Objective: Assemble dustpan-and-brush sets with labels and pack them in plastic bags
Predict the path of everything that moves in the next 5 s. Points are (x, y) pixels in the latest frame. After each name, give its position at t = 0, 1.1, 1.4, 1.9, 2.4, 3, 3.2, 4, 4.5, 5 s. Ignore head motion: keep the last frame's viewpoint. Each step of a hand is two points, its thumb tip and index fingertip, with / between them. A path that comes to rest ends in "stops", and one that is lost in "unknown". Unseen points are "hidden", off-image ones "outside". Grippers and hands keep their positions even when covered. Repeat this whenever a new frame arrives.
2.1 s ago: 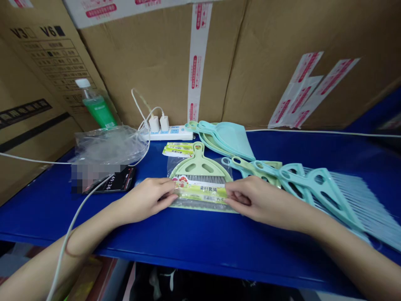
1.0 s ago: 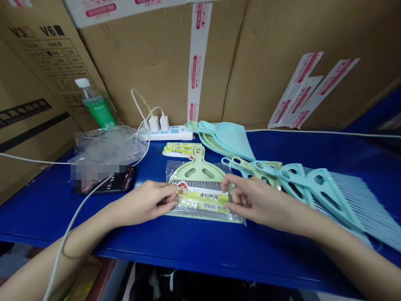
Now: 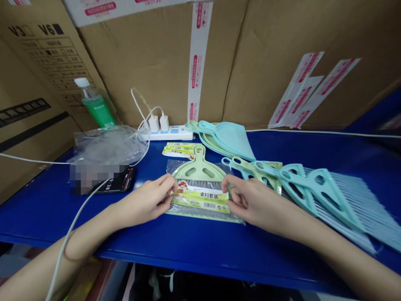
left hand: (169, 196)/(171, 198) (169, 194)/(176, 200) (172, 199)/(184, 200) (168, 199)/(197, 200) (180, 209)/(197, 205) (183, 213)/(198, 207) (183, 213)/(198, 207) (183, 212)/(196, 203) stops
right hand: (232, 201)/(224, 198) (231, 199)/(224, 199) (229, 200)/(223, 198) (231, 199)/(223, 199) (229, 195)/(222, 197) (227, 195)/(221, 197) (226, 195)/(221, 197) (223, 194)/(219, 196) (226, 196)/(218, 197) (212, 204)/(200, 204)

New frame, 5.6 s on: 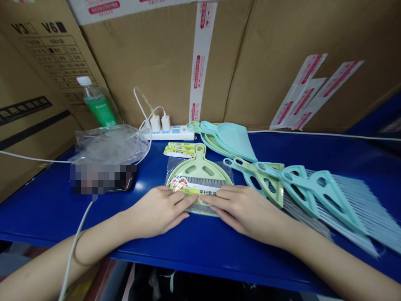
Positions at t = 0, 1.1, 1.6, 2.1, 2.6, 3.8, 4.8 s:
left hand: (189, 212)/(195, 198) (172, 191)/(159, 204) (169, 190)/(157, 203) (175, 191)/(169, 196) (180, 203)/(193, 197) (167, 195)/(171, 200) (160, 193)/(166, 193)
right hand: (214, 207)/(199, 201) (232, 197)/(222, 207) (235, 195)/(237, 209) (236, 197)/(235, 209) (216, 207)/(203, 201) (227, 197)/(221, 209) (230, 195)/(230, 206)

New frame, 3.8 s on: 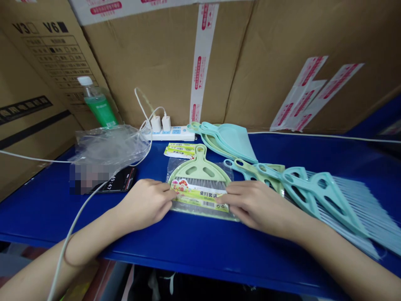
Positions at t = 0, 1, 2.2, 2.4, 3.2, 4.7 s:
left hand: (167, 196)/(171, 201) (160, 194)/(167, 194) (160, 194)/(167, 194) (161, 193)/(167, 194) (161, 194)/(169, 194) (165, 200)/(176, 198)
right hand: (228, 198)/(222, 210) (230, 196)/(231, 207) (225, 196)/(229, 205) (225, 194)/(227, 198) (226, 190)/(229, 196) (224, 190)/(226, 185)

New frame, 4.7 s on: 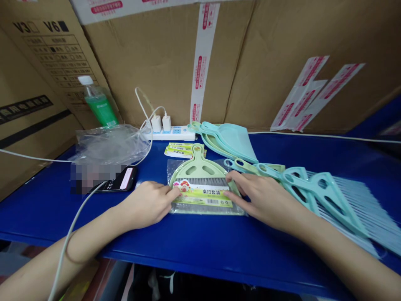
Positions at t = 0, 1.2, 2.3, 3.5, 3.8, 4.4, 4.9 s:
bagged green dustpan-and-brush set: (201, 183) (201, 179) (200, 177) (201, 176) (201, 174) (206, 181) (205, 187)
left hand: (165, 199)/(176, 197) (165, 200)/(174, 197) (168, 201)/(177, 198) (169, 202)/(176, 203) (171, 207)/(181, 206) (177, 205)/(181, 203) (183, 207)/(181, 210)
right hand: (225, 189)/(227, 185) (227, 186)/(228, 172) (223, 183)/(216, 161) (224, 185)/(215, 174) (225, 180)/(219, 181) (225, 186)/(218, 178) (220, 197)/(205, 185)

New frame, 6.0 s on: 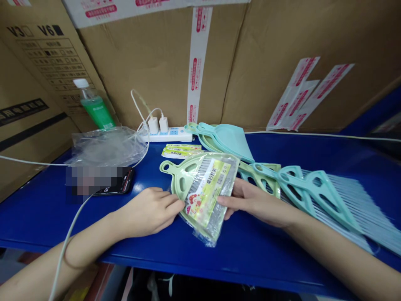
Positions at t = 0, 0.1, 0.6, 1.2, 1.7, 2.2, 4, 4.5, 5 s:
bagged green dustpan-and-brush set: (200, 188) (200, 188) (200, 188) (199, 188) (198, 186) (197, 185) hidden hidden (274, 145)
left hand: (180, 210)/(176, 213) (180, 209)/(176, 212) (178, 210)/(176, 213) (178, 210)/(176, 213) (179, 210)/(177, 213) (180, 210)/(176, 214) (177, 205)/(185, 201) (174, 206)/(180, 204) (173, 207)/(176, 209)
right hand: (214, 202)/(200, 188) (214, 202)/(201, 191) (214, 200)/(201, 189) (213, 198)/(200, 190) (214, 196)/(202, 186) (213, 201)/(199, 179) unknown

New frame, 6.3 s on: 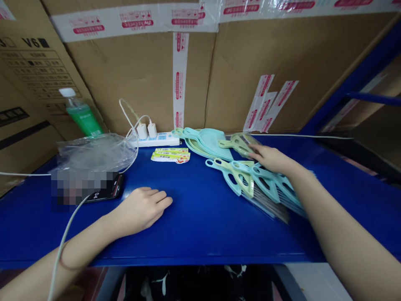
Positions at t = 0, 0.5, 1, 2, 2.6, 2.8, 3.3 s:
bagged green dustpan-and-brush set: (243, 145) (247, 144) (253, 140) stops
light blue dustpan: (212, 140) (212, 140) (212, 140) (214, 140) (209, 138) (201, 133) (185, 165)
light blue hand brush: (286, 185) (286, 185) (286, 185) (283, 171) (262, 161) (260, 162) (253, 162)
left hand: (165, 204)/(167, 206) (175, 200)/(181, 198) (193, 179)/(201, 167) (209, 149)/(209, 151) (208, 148)/(207, 151) (202, 147)/(201, 151) (185, 189)/(186, 189)
right hand: (242, 153)/(239, 147) (244, 156)/(240, 149) (252, 169)/(248, 159) (254, 160)/(252, 159) (239, 158)/(229, 154) (236, 160)/(226, 157) (230, 163)/(219, 159)

